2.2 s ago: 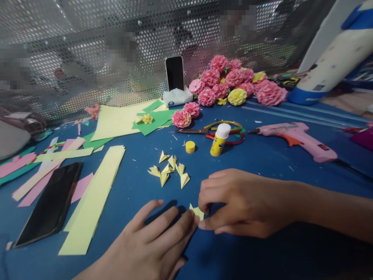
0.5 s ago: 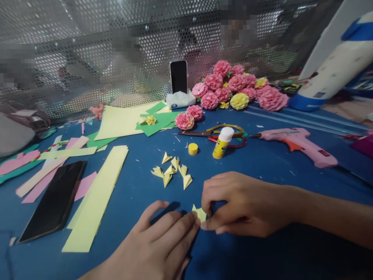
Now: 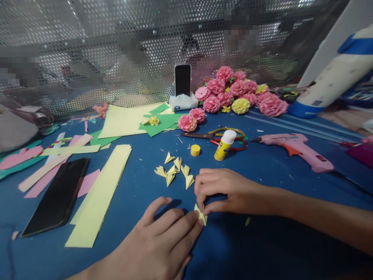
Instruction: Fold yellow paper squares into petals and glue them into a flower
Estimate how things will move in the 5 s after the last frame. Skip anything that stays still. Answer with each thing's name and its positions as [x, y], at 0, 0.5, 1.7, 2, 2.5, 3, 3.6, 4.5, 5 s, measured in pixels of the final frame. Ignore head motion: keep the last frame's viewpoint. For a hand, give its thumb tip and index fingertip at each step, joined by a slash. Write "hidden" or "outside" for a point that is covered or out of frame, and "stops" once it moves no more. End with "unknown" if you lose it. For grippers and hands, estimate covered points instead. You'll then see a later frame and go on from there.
yellow folded paper petal: [201, 215] [200, 214] [202, 214] [202, 214] [195, 207] [190, 211] [197, 215] [206, 225] [207, 231]
left hand: [195, 247]/[204, 222] [193, 246]/[206, 222] [194, 243]/[206, 223] [192, 247]/[206, 224] [179, 225]/[193, 220] [189, 217]/[184, 206] [195, 208]/[197, 220] [208, 244]/[211, 248] [205, 249]/[203, 233]
right hand: [200, 215]/[203, 214] [196, 213]/[201, 209] [200, 196]/[199, 195] [198, 198]/[199, 200] [202, 210]/[206, 209] [202, 209]/[206, 211] [203, 216]/[206, 212] [202, 218]/[214, 221] [204, 221]/[204, 221]

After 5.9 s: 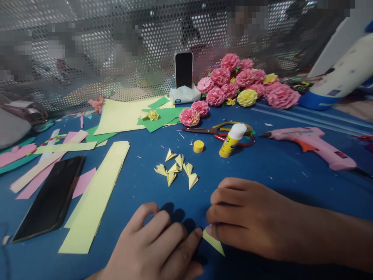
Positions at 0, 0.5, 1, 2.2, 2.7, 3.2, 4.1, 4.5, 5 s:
yellow folded paper petal: [213, 242] [214, 241] [213, 237] [205, 222] [204, 222] [205, 219] [205, 221] [206, 216] [203, 213]
left hand: [204, 256]/[199, 232] [211, 259]/[198, 234] [205, 250]/[201, 231] [200, 260]/[208, 236] [201, 256]/[210, 236] [203, 251]/[210, 238] [199, 254]/[210, 237] [202, 245]/[211, 234] [207, 255]/[212, 225]
right hand: [217, 234]/[222, 239] [221, 236]/[223, 239] [239, 248]/[215, 245] [208, 214]/[213, 217] [211, 213]/[210, 216] [220, 232]/[210, 230] [234, 235]/[215, 225] [217, 193]/[214, 202] [203, 204]/[206, 203]

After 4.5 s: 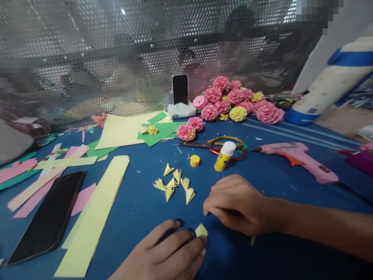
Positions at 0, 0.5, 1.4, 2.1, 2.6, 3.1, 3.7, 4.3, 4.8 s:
yellow folded paper petal: [202, 231] [199, 227] [199, 226] [199, 227] [199, 230] [197, 224] [200, 226] [205, 229] [204, 230]
yellow glue stick: [224, 156] [224, 156] [224, 156] [224, 156] [224, 156] [224, 156] [224, 156] [230, 193] [215, 211]
left hand: [198, 262]/[207, 250] [202, 272]/[207, 240] [203, 271]/[206, 238] [192, 260]/[204, 239] [191, 259]/[204, 239] [190, 256]/[204, 236] [194, 258]/[207, 237] [201, 266]/[212, 249] [198, 269]/[209, 249]
right hand: [211, 208]/[208, 217] [199, 219]/[202, 218] [205, 226]/[214, 234] [195, 225]/[199, 223] [198, 224]/[199, 229] [210, 239]/[205, 238] [221, 162]/[214, 137] [219, 206]/[210, 193] [205, 232]/[207, 216]

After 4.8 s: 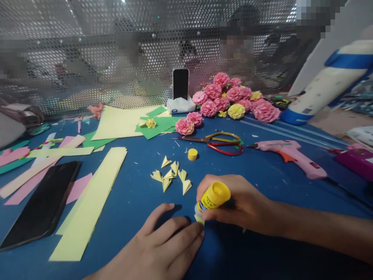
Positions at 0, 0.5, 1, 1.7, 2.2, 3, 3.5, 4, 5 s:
yellow glue stick: [211, 200] [209, 211] [209, 208] [212, 206] [215, 201] [212, 152] [214, 161] [219, 156] [219, 156]
yellow folded paper petal: [166, 183] [166, 183] [166, 183] [166, 183] [166, 183] [167, 182] [170, 186] [171, 190] [172, 183]
left hand: [193, 253]/[204, 235] [195, 253]/[204, 237] [196, 254]/[204, 236] [198, 260]/[205, 237] [196, 259]/[204, 237] [162, 182]/[163, 174] [169, 188]/[171, 189] [171, 194]/[175, 181] [189, 189]/[185, 198]
right hand: [201, 219]/[203, 205] [199, 227]/[208, 221] [198, 225]/[204, 218] [202, 222]/[206, 218] [206, 216]/[209, 210] [209, 159]/[203, 148] [204, 171]/[201, 165] [231, 157]/[243, 135] [175, 182]/[178, 182]

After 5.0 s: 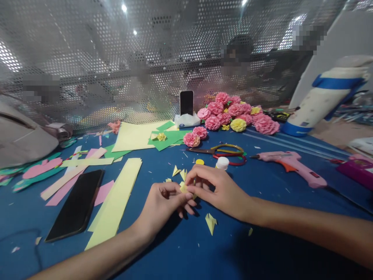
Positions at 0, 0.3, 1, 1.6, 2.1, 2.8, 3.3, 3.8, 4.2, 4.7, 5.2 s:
left hand: [198, 192]/[195, 202] [197, 191]/[195, 202] [197, 192]/[193, 203] [199, 194]/[193, 207] [188, 184]/[185, 197] [186, 192]/[182, 205] [187, 192]/[182, 206] stops
right hand: [187, 186]/[188, 187] [189, 188]/[191, 191] [185, 194]/[192, 189] [187, 197]/[194, 193] [186, 180]/[191, 188] [185, 198]/[190, 191] [185, 194]/[189, 191] [189, 196]/[190, 202] [190, 194]/[192, 200] stops

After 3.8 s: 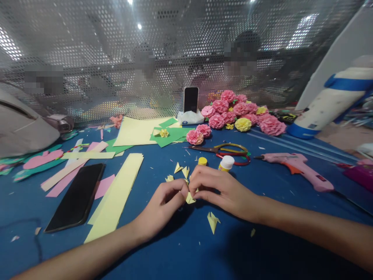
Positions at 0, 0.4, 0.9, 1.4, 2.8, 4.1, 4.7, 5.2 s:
left hand: [193, 187]/[184, 205] [194, 186]/[187, 204] [193, 188]/[186, 204] [191, 187]/[186, 204] [193, 189]/[186, 206] [191, 190]/[190, 205] stops
right hand: [192, 193]/[193, 200] [193, 191]/[195, 198] [193, 192]/[191, 197] [190, 193]/[193, 196] [192, 195]/[195, 195] [188, 194]/[194, 191] [189, 190]/[195, 192] [189, 185]/[195, 188]

